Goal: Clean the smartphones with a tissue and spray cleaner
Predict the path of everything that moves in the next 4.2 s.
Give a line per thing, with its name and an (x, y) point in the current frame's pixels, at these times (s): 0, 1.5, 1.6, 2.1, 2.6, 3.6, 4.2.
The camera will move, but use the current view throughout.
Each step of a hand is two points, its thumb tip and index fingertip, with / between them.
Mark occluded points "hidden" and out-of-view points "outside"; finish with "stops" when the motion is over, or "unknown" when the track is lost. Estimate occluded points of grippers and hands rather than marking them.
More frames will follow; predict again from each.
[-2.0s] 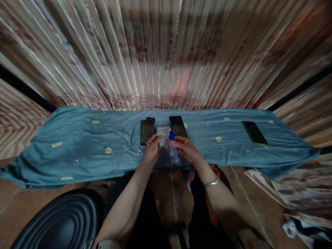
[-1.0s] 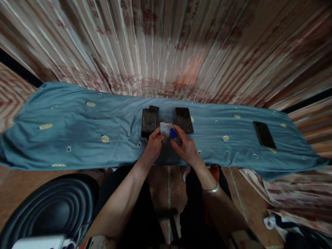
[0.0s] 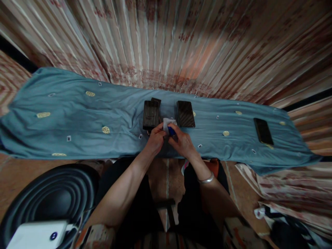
white tissue: (168, 124) (174, 132) (175, 133) (175, 133) (172, 127) (174, 123) (186, 116)
clear spray bottle with blue cap: (173, 133) (204, 132) stops
black smartphone: (150, 114) (150, 114) (150, 114) (150, 114) (150, 115) (151, 116) (163, 126)
left hand: (169, 134)/(173, 126) (171, 137)/(175, 129) (169, 136)/(172, 126) (165, 140)/(170, 120) (144, 118)/(137, 108) (146, 115)/(144, 110) (156, 125)/(159, 123)
right hand: (168, 139)/(166, 126) (178, 130)/(174, 132) (178, 130)/(175, 131) (176, 131)/(175, 131) (176, 122)/(175, 122) (177, 118)/(177, 118) (191, 112)/(191, 111)

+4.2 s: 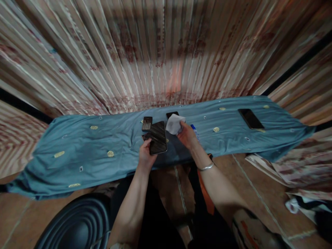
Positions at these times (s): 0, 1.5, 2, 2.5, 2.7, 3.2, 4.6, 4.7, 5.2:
white tissue: (175, 124) (150, 127) (149, 128) (146, 131) (143, 133) (145, 133) (152, 130) (153, 128) (150, 135)
black smartphone: (158, 138) (153, 138) (152, 139) (151, 140) (148, 138) (150, 138) (154, 142) (154, 142) (149, 137)
right hand: (178, 120)/(178, 120) (152, 137)/(151, 122) (150, 138)/(149, 124) (148, 140)/(147, 126) (145, 145)/(143, 131) (148, 142)/(146, 129) (154, 139)/(153, 125) (155, 138)/(154, 124) (150, 145)/(150, 131)

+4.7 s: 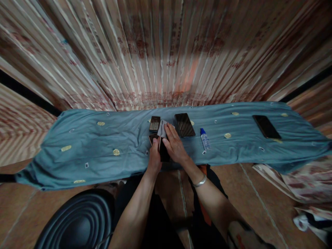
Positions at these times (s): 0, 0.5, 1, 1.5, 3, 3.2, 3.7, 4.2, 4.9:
white tissue: (162, 129) (159, 136) (159, 137) (157, 141) (156, 142) (154, 145) (153, 146) (153, 147) (150, 150)
black smartphone: (163, 145) (158, 139) (157, 139) (156, 139) (162, 139) (157, 139) (157, 138) (156, 138) (153, 138)
left hand: (155, 137)/(165, 134) (147, 135)/(159, 131) (145, 134)/(158, 132) (143, 136)/(155, 132) (150, 137)/(159, 136) (145, 135)/(157, 137) (143, 134)/(156, 133) (144, 136)/(157, 131) (138, 135)/(153, 128)
right hand: (163, 140)/(164, 125) (158, 147)/(159, 131) (157, 148)/(158, 133) (156, 152)/(157, 136) (158, 154)/(155, 138) (153, 160)/(151, 144) (153, 161)/(149, 144) (153, 161)/(149, 145) (150, 165)/(146, 149)

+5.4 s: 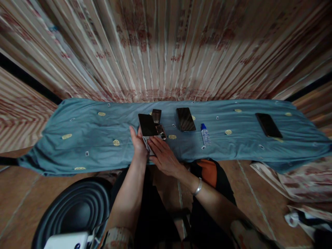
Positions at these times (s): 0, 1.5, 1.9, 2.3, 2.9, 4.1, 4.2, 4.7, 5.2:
white tissue: (148, 142) (159, 134) (160, 135) (169, 127) (169, 126) (161, 133) (160, 134) (159, 135) (153, 141)
black smartphone: (148, 131) (157, 130) (158, 131) (165, 136) (170, 142) (166, 135) (165, 135) (166, 134) (159, 131)
left hand: (130, 127)/(147, 120) (150, 129)/(157, 126) (151, 130)/(158, 127) (159, 133)/(164, 131) (167, 136)/(171, 135) (154, 130)/(166, 127) (152, 130)/(165, 128) (151, 130)/(163, 131) (141, 127)/(158, 124)
right hand: (148, 158)/(147, 141) (161, 143)/(161, 130) (162, 143)/(161, 130) (171, 133)/(171, 121) (169, 134)/(169, 121) (162, 142)/(159, 131) (160, 144)/(157, 133) (159, 146)/(156, 135) (152, 154)/(147, 141)

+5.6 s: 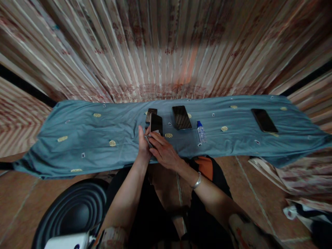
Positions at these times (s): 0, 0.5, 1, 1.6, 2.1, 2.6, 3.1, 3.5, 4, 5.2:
white tissue: (149, 138) (147, 142) (145, 142) (149, 140) (161, 129) (169, 123) (166, 124) (164, 125) (164, 125) (158, 128)
black smartphone: (156, 131) (153, 130) (147, 132) (144, 129) (156, 132) (162, 135) (165, 138) (165, 140) (165, 140) (161, 136)
left hand: (140, 126)/(154, 127) (134, 126)/(151, 122) (127, 127)/(146, 121) (126, 125)/(142, 120) (146, 128)/(155, 126) (153, 130)/(160, 129) (160, 132)/(165, 129) (161, 131)/(165, 127) (162, 132)/(165, 130) (157, 130)/(159, 128)
right hand: (149, 150)/(145, 139) (147, 154)/(142, 142) (146, 157)/(141, 144) (153, 151)/(148, 137) (162, 135)/(161, 124) (171, 128)/(169, 119) (166, 132)/(164, 121) (164, 134)/(163, 122) (164, 134)/(163, 122) (158, 138)/(156, 126)

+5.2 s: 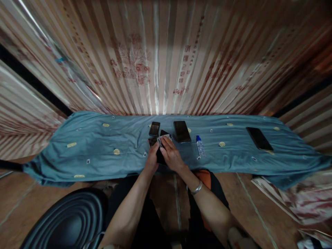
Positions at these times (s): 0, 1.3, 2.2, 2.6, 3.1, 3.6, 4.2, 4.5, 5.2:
white tissue: (161, 140) (156, 145) (164, 139) (163, 142) (162, 140) (165, 136) (161, 138) (159, 140) (157, 142)
left hand: (160, 141)/(162, 140) (159, 146)/(159, 145) (166, 146)/(165, 140) (160, 142)/(163, 140) (161, 142)/(164, 140) (159, 141)/(164, 139) (158, 141)/(162, 138) (156, 141)/(160, 138) unknown
right hand: (160, 148)/(159, 138) (159, 148)/(156, 147) (168, 144)/(164, 137) (167, 147)/(162, 140) (166, 146)/(161, 137) (169, 141)/(165, 132) (165, 143)/(161, 134) (163, 145)/(158, 136) (162, 147)/(157, 138)

